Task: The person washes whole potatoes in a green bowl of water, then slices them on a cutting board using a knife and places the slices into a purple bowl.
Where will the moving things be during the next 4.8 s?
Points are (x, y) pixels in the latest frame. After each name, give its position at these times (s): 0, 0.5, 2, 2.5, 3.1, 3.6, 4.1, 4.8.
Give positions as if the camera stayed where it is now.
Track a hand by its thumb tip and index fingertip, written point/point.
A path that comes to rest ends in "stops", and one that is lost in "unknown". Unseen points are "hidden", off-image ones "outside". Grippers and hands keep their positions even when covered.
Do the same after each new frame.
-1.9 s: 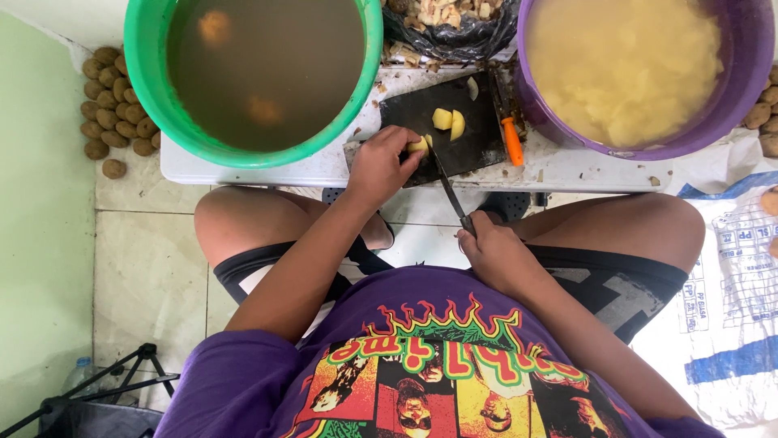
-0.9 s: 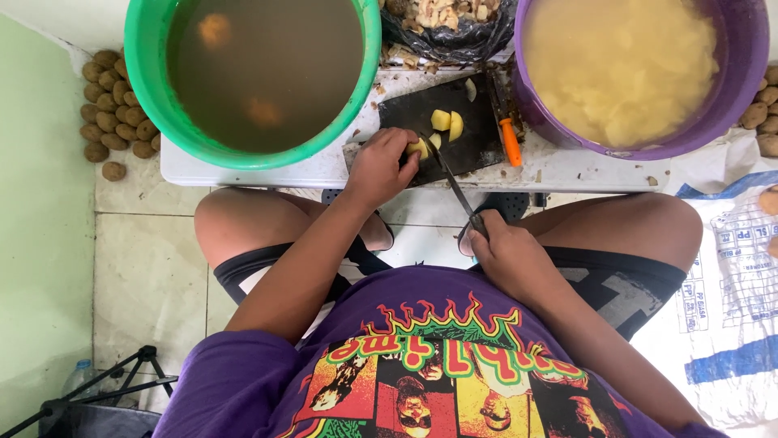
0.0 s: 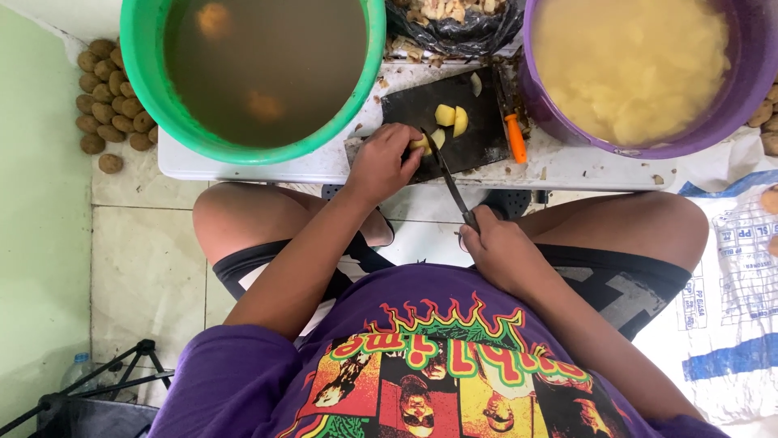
right hand: (465, 228)/(474, 225) (472, 232)/(480, 228) (474, 230)/(481, 226) (466, 229)/(477, 227) (488, 245)/(496, 235) (478, 229)/(483, 223) (474, 227)/(481, 223) (472, 226)/(479, 222)

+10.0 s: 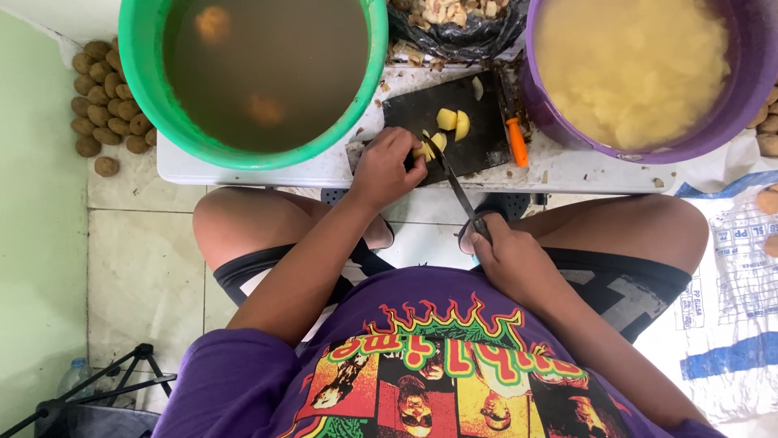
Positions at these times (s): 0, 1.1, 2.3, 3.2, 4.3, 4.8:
black-handled kitchen knife: (461, 195) (457, 200) (459, 194) (456, 199) (476, 204) (459, 194)
right hand: (474, 232)/(483, 227) (470, 237)/(480, 233) (474, 233)/(483, 227) (469, 235)/(479, 233) (495, 247)/(503, 239) (473, 233)/(483, 229)

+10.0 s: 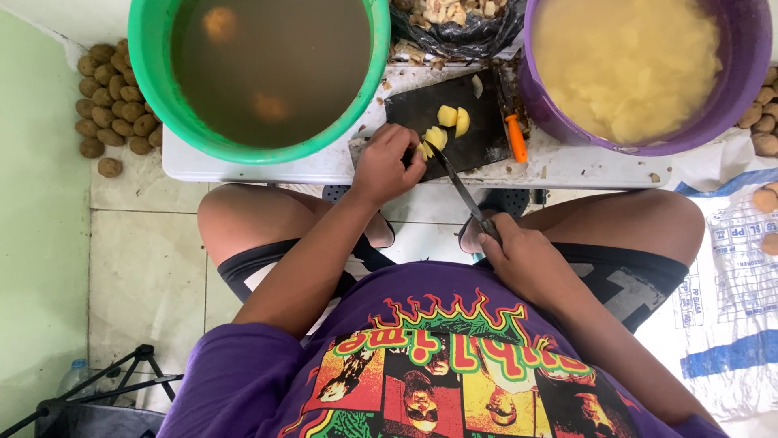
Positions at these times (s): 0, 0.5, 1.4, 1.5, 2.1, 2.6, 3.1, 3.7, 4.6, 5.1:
left hand: (417, 150)/(417, 147) (414, 153)/(415, 151) (424, 157)/(425, 146) (422, 157)/(424, 146) (415, 157)/(416, 152) (414, 154)/(415, 154) (417, 155)/(428, 140) (424, 158)/(420, 144) (404, 160)/(412, 150) (408, 167)/(412, 152)

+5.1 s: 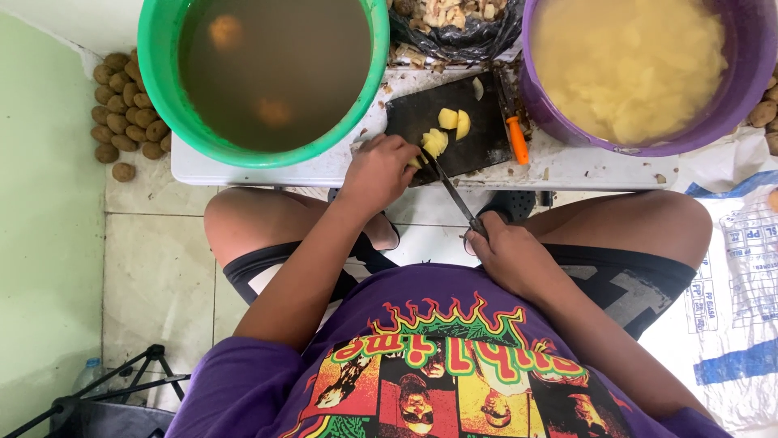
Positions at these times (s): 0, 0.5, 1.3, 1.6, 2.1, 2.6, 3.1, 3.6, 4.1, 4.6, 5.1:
left hand: (412, 169)/(415, 154) (413, 163)/(416, 160) (417, 162)/(415, 163) (411, 166)/(413, 163) (414, 161)/(417, 155) (415, 157)/(417, 153) stops
right hand: (472, 231)/(481, 229) (472, 229)/(480, 227) (470, 229)/(477, 227) (465, 229)/(471, 225) (465, 226)/(472, 220) (461, 223)/(465, 220) (462, 224)/(469, 220) (466, 224)/(472, 224) (466, 228)/(472, 228) (472, 234)/(482, 235) (472, 233)/(479, 229)

